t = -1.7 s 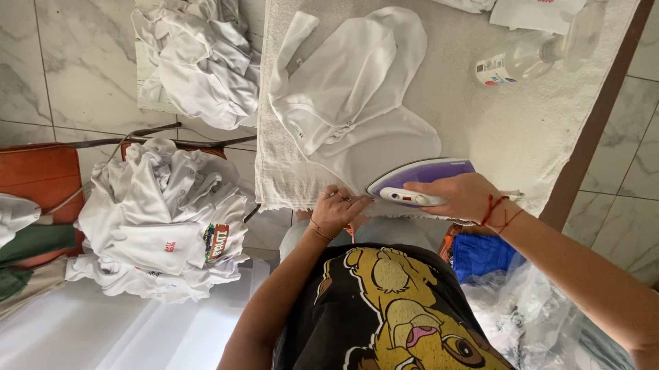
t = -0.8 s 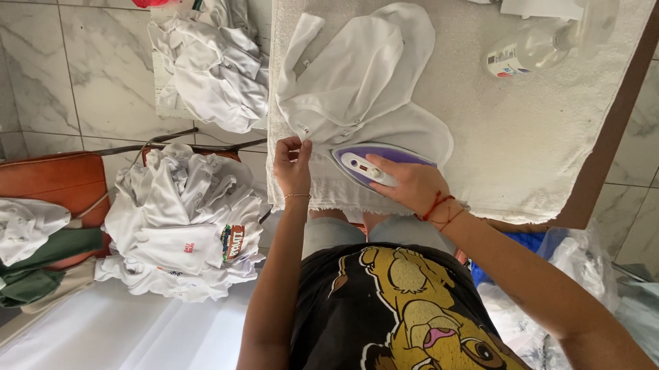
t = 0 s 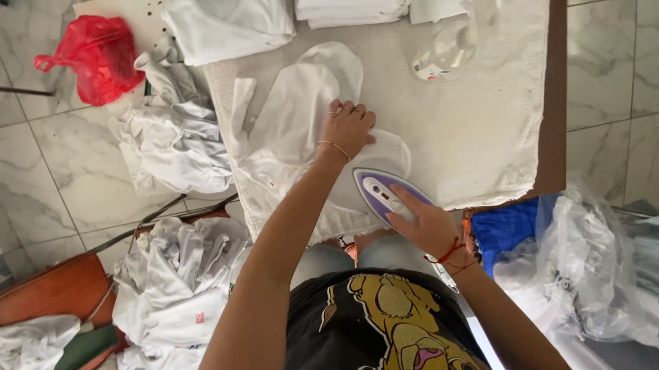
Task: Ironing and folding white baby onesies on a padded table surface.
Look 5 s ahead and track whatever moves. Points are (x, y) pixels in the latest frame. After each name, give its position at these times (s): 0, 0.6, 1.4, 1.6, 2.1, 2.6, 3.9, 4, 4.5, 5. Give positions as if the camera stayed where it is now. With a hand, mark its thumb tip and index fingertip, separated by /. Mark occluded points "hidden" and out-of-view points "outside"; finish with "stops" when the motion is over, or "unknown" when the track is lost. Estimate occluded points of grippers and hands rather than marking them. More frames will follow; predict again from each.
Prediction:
purple and white steam iron: (395, 201) (411, 193) (405, 174) (406, 175) (397, 170) (394, 160) (375, 152) (363, 150) (321, 176) (331, 171)
white baby onesie with teddy bear print: (311, 134) (320, 131) (323, 140) (322, 142) (317, 142) (318, 137) (303, 136) (293, 131) stops
left hand: (371, 135)/(366, 123) (397, 127)/(399, 122) (351, 111)/(340, 101) (354, 111)/(343, 102) (352, 110)/(343, 102) (349, 108)/(344, 104) (280, 164)/(270, 167) (270, 166)/(261, 169) (264, 183)/(257, 193) (263, 183)/(260, 191)
right hand: (388, 217)/(391, 189) (410, 192)/(427, 175) (402, 172)/(417, 154) (407, 172)/(423, 155) (397, 167)/(413, 149) (393, 165)/(401, 141) (378, 164)/(362, 140) (368, 167)/(351, 144) (321, 193)/(300, 176) (332, 188)/(312, 168)

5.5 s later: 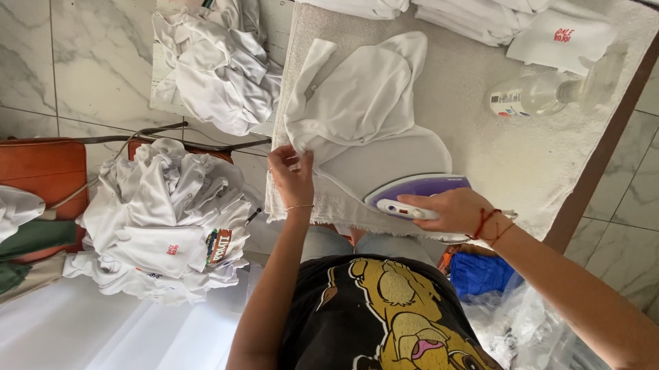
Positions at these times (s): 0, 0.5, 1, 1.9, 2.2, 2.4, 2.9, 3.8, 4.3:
purple and white steam iron: (420, 196) (426, 197) (371, 184) (421, 205) (417, 174) (375, 177) (484, 200) (506, 204) (506, 204)
white baby onesie with teddy bear print: (362, 118) (366, 119) (366, 119) (366, 119) (366, 119) (366, 119) (371, 128) (394, 244) (384, 249)
left hand: (311, 151)/(296, 151) (353, 215)/(360, 215) (310, 199)/(318, 199) (315, 198)/(320, 198) (315, 198)/(319, 197) (310, 194)/(310, 187) (335, 173)/(318, 168) (330, 254)/(308, 269) (333, 270)/(315, 285)
right hand: (416, 220)/(397, 197) (421, 215)/(415, 188) (363, 200)/(355, 170) (417, 219)/(411, 197) (409, 183)/(411, 155) (364, 189)/(358, 162) (478, 198)/(492, 177) (432, 250)/(461, 247) (416, 270)/(418, 233)

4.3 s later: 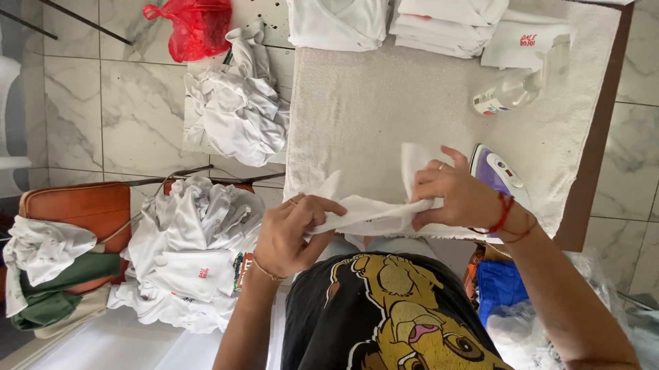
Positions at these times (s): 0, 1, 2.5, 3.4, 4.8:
white baby onesie with teddy bear print: (376, 211) (363, 156) (351, 151) stops
left hand: (332, 222)/(318, 233) (355, 140)/(351, 133) (343, 218)/(343, 216) (349, 205)/(349, 199) (346, 196)/(340, 190)
right hand: (411, 236)/(411, 206) (404, 179)/(407, 174) (360, 224)/(362, 222) (359, 211)/(359, 209) (362, 198)/(365, 198)

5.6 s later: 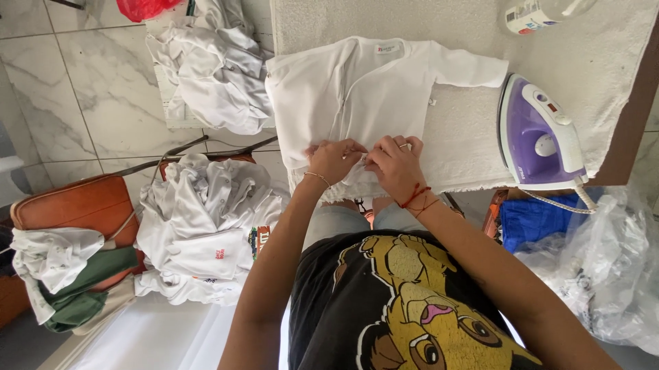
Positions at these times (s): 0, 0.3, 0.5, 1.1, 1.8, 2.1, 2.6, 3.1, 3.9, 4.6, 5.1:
purple and white steam iron: (541, 134) (541, 134) (541, 134) (541, 134) (541, 134) (541, 134) (541, 134) (541, 134) (417, 210) (477, 212) (529, 147)
left hand: (359, 155)/(360, 152) (361, 158)/(361, 154) (361, 161)/(359, 156) (350, 179)/(345, 188) (351, 183)/(349, 174) (349, 184)/(348, 181) (349, 186)/(343, 184) (354, 169)/(344, 164) (325, 185)/(325, 183) (344, 185)/(340, 185) (348, 185)/(346, 183)
right hand: (365, 163)/(373, 161) (364, 160)/(374, 159) (362, 160)/(368, 149) (368, 160)/(369, 166) (392, 164)/(395, 157) (389, 192)/(397, 184) (394, 189)/(406, 188) (443, 160)/(441, 153) (390, 221)/(389, 196) (466, 207)/(483, 183) (528, 131)/(533, 123)

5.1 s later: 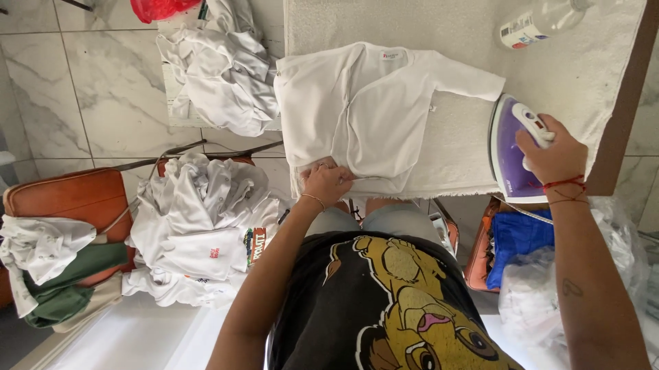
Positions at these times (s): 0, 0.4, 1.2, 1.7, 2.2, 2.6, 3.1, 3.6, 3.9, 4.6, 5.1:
purple and white steam iron: (522, 150) (549, 133) (549, 133) (549, 133) (549, 133) (501, 137) (412, 88) (388, 116) (404, 115) (397, 122) (416, 111)
white baby onesie with teddy bear print: (360, 116) (360, 116) (362, 108) (367, 104) (367, 104) (367, 104) (357, 105) (351, 104) (357, 105) (357, 100) (360, 98)
left hand: (350, 181)/(348, 180) (355, 177)/(348, 178) (424, 65)/(404, 66) (433, 66)/(440, 58) (421, 148)/(431, 120) (367, 111)/(371, 98) (351, 99)/(343, 95) (347, 95)/(340, 93) (350, 111)/(339, 109) (334, 132)/(327, 134) (343, 122)/(329, 121)
right hand: (522, 131)/(526, 125) (540, 113)/(581, 85) (496, 61)/(506, 57) (413, 114)/(425, 93) (574, 122)/(616, 110) (516, 128)/(538, 98) (417, 79)/(440, 59) (394, 109)/(411, 85) (408, 104)/(422, 77) (397, 128)/(381, 110) (412, 111)/(414, 81)

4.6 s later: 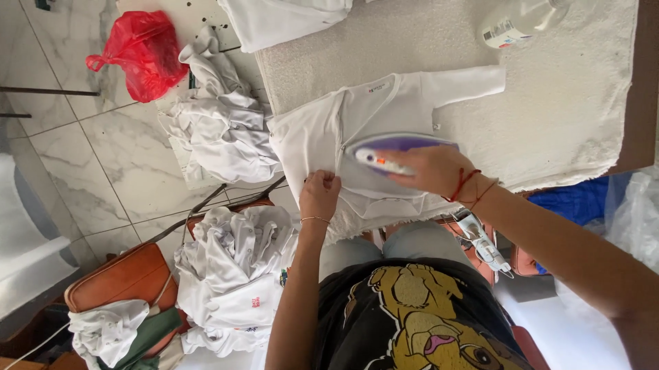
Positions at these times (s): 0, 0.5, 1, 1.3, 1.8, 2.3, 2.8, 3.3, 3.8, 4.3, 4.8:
purple and white steam iron: (399, 160) (415, 147) (399, 173) (403, 164) (428, 134) (423, 133) (441, 164) (576, 109) (595, 107) stops
white baby onesie with teddy bear print: (355, 144) (357, 144) (356, 145) (356, 145) (363, 145) (354, 145) (367, 148) (380, 148) (365, 152) (390, 144) (390, 143)
left hand: (340, 180)/(333, 183) (346, 170)/(333, 173) (325, 174)/(318, 179) (329, 172)/(319, 177) (333, 172)/(321, 177) (337, 174)/(326, 180) (347, 166)/(341, 156) (363, 98)/(363, 90) (282, 174)/(282, 184) (372, 173)/(368, 163) (287, 120)/(286, 115)
right hand: (399, 175)/(379, 163) (411, 156)/(405, 127) (397, 196)/(374, 179) (396, 183)/(378, 162) (416, 132)/(431, 104) (418, 127)/(437, 102) (430, 160)/(434, 125) (579, 102)/(585, 74) (459, 135)/(455, 127) (411, 132)/(418, 135) (430, 137)/(432, 141)

